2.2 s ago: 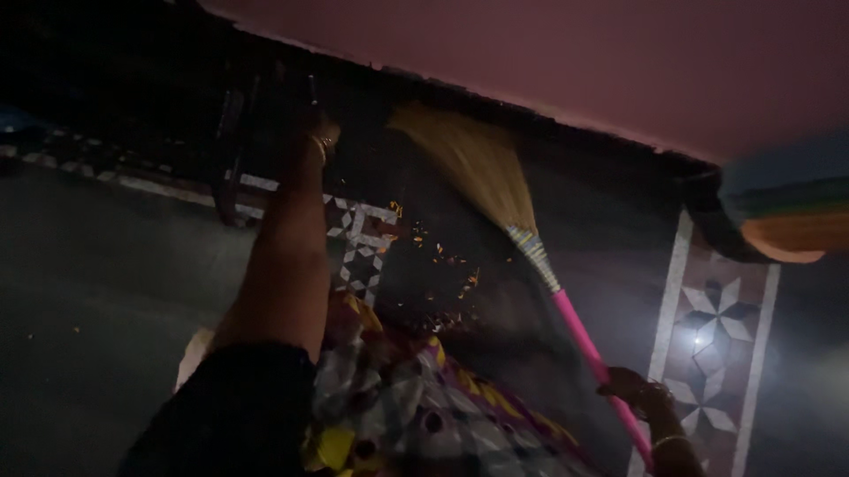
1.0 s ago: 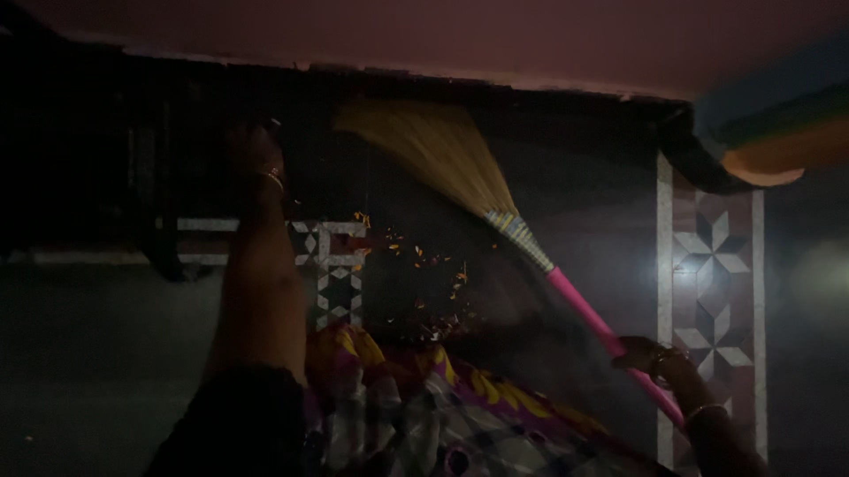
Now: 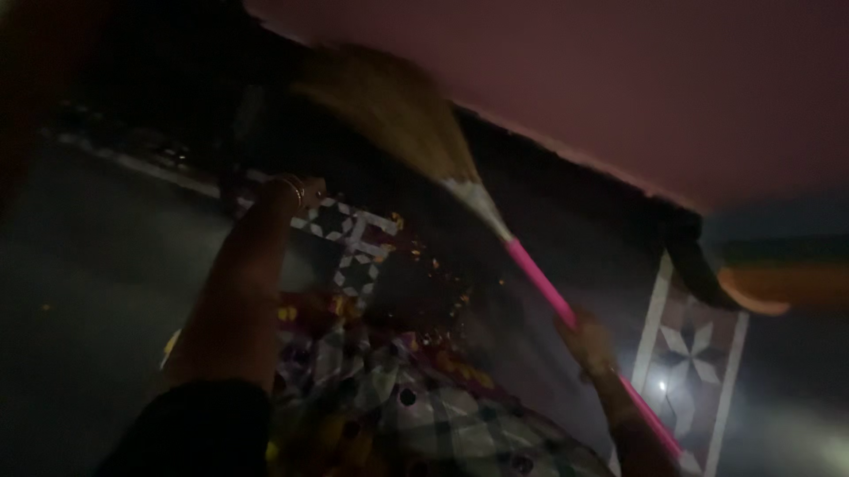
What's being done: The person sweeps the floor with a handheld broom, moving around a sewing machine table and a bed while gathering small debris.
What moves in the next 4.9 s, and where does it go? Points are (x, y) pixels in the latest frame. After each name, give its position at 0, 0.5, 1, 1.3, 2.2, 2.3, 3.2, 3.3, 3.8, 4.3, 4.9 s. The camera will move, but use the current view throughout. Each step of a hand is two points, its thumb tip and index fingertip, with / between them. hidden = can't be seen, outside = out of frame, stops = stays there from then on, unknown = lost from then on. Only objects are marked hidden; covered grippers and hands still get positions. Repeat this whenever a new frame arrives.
grass broom with pink handle: (496, 225) (490, 255) (468, 311) (519, 372) (460, 441) (497, 430) outside outside outside outside outside
left hand: (315, 206)/(311, 196) (333, 231)/(333, 222) (455, 318)/(458, 308) (431, 425)/(443, 400) outside outside outside outside outside outside outside
right hand: (558, 328)/(564, 315) (555, 326)/(558, 310) (515, 372)/(520, 365) (597, 447)/(599, 439) outside outside outside outside outside outside outside

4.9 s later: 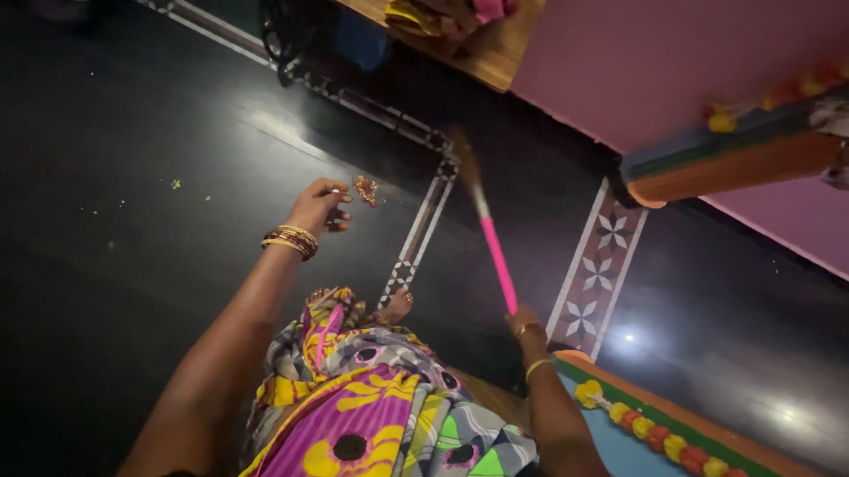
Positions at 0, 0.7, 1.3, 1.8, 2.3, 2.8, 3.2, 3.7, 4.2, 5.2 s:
grass broom with pink handle: (487, 225) (398, 208) (403, 238) (410, 223) (342, 223) (416, 279) (371, 261) (464, 358) (415, 286) (315, 192)
small dark pen with white tip: (332, 193) (285, 180) (277, 194) hidden hidden hidden (327, 252) (342, 255) (315, 243) (231, 206)
left hand: (340, 194)/(344, 188) (294, 164)/(299, 162) (283, 172)/(291, 172) (285, 168)/(288, 163) (288, 194)/(295, 185) (287, 203)/(289, 193) (338, 230)/(346, 231) (354, 232)/(354, 236) (322, 225)/(323, 224) (230, 183)/(239, 182)
right hand: (500, 304)/(508, 303) (428, 283)/(437, 268) (392, 286)/(402, 289) (423, 294)/(432, 296) (354, 292)/(360, 291) (395, 343)/(407, 339) (379, 359)/(385, 354) (434, 346)/(436, 351) (371, 347)/(377, 341) (309, 249)/(312, 248)

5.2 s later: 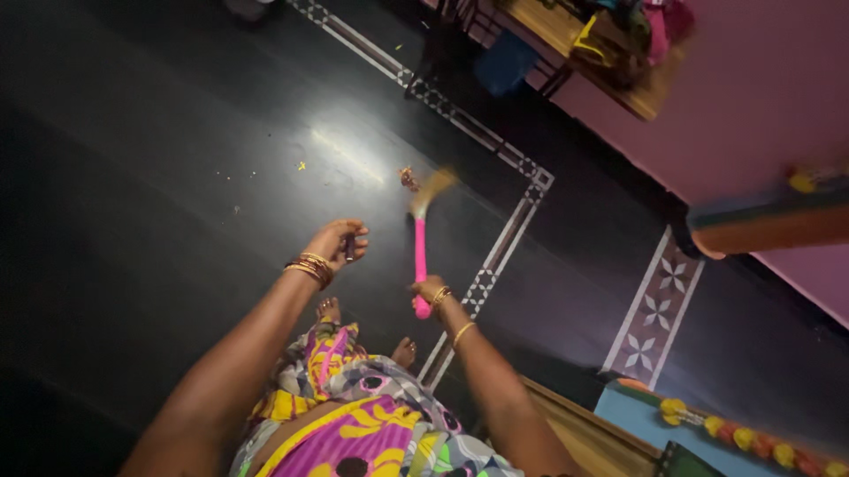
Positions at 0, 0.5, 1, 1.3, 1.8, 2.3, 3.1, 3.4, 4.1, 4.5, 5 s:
grass broom with pink handle: (421, 232) (495, 273) (398, 272) (432, 248) (417, 238) (486, 224) (501, 140) (483, 110) (485, 103) (492, 113) (489, 114)
small dark pen with white tip: (350, 245) (353, 233) (354, 240) (355, 237) (364, 218) (352, 189) (434, 55) outside hidden hidden hidden
left hand: (353, 224)/(359, 222) (353, 211)/(360, 211) (354, 218)/(363, 219) (359, 216)/(365, 215) (366, 203)/(374, 196) (353, 177)/(359, 168) (438, 34)/(440, 31) outside outside outside outside
right hand: (410, 287)/(412, 286) (476, 359)/(478, 359) (379, 323)/(385, 326) (448, 331)/(449, 330) (408, 295)/(410, 297) (472, 291)/(477, 290) (490, 206)/(490, 207) (479, 180)/(480, 174) (481, 179)/(482, 180) (506, 204)/(511, 202) (499, 194)/(500, 193)

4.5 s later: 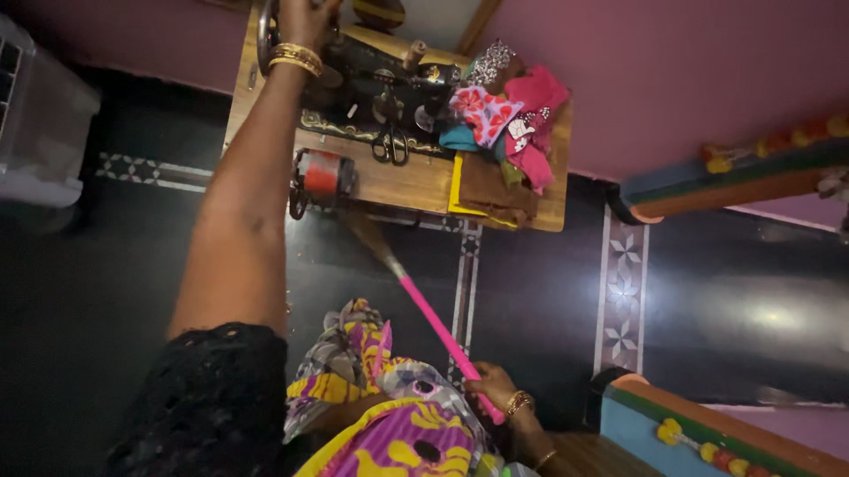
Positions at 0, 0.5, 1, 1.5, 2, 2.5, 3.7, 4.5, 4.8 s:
grass broom with pink handle: (410, 288) (407, 286) (412, 291) (479, 325) (528, 305) (511, 285) (522, 273) (491, 339) (419, 331)
left hand: outside outside (328, 42)/(322, 31) (359, 226)/(363, 216) (397, 310)/(404, 306) (422, 335)/(426, 329) (387, 357)/(391, 357) (353, 359)/(359, 358) (344, 354)/(349, 354)
right hand: (465, 385)/(466, 368) (453, 371)/(452, 359) (474, 385)/(471, 366) (571, 435)/(571, 416) (516, 343)/(516, 346) (544, 339)/(547, 341) (567, 343)/(566, 331) (481, 396)/(487, 398) (454, 413)/(458, 407)

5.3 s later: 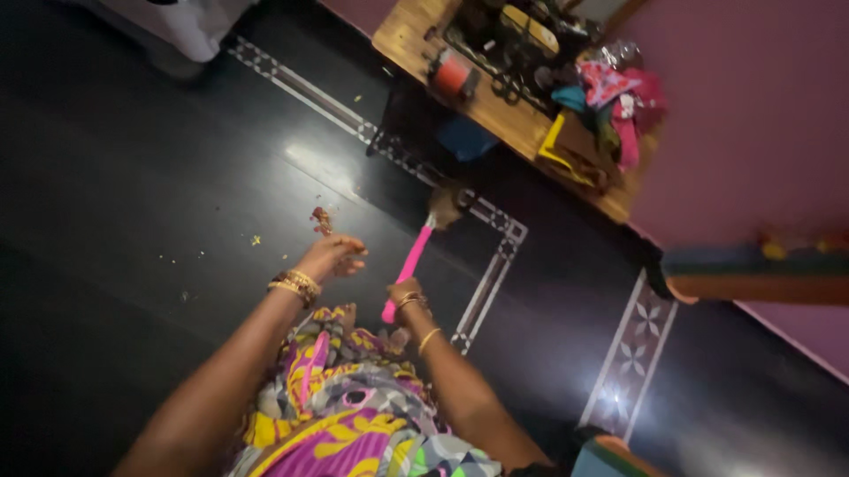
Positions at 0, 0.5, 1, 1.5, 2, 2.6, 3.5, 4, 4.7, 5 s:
grass broom with pink handle: (423, 238) (454, 217) (406, 182) (396, 225) (476, 178) (445, 149) (462, 149) (444, 148) (443, 186) (435, 228)
left hand: (352, 244)/(359, 246) (331, 226)/(340, 227) (327, 222)/(335, 224) (333, 219)/(340, 220) (384, 189)/(392, 191) (359, 186)/(367, 189) (374, 187)/(384, 190) (372, 190)/(380, 192) (358, 186)/(367, 187) (344, 197)/(353, 198)
right hand: (390, 286)/(395, 290) (415, 269)/(422, 269) (423, 259)/(427, 252) (392, 296)/(399, 291) (501, 271)/(500, 262) (441, 191)/(449, 186) (489, 214)/(488, 199) (457, 203)/(457, 198) (474, 281)/(474, 266) (417, 277)/(417, 284)

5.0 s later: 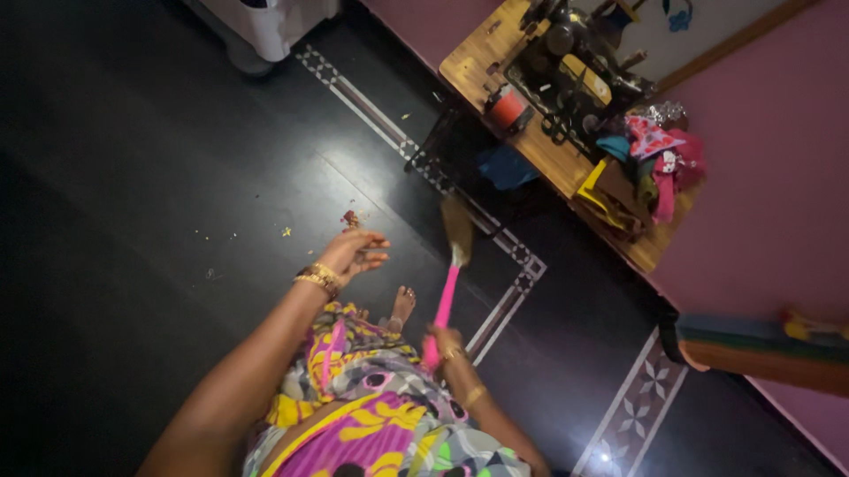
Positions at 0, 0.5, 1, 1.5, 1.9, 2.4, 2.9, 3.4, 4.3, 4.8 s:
grass broom with pink handle: (452, 273) (435, 207) (438, 225) (419, 206) (429, 235) (458, 267) (389, 245) (418, 245) (383, 174) (395, 153)
left hand: (370, 234)/(379, 236) (342, 250)/(352, 249) (308, 238)/(318, 238) (337, 241)/(345, 244) (334, 237)/(343, 242) (334, 242)/(342, 245) (337, 240)/(345, 243) (327, 234)/(336, 235) (336, 200)/(348, 201) (326, 202)/(337, 201)
right hand: (427, 319)/(425, 326) (422, 277)/(424, 276) (401, 249)/(402, 255) (397, 263)/(402, 262) (401, 294)/(405, 302) (443, 329)/(446, 333) (412, 308)/(413, 315) (396, 274)/(399, 278) (389, 242)/(391, 244) (396, 199)/(402, 202)

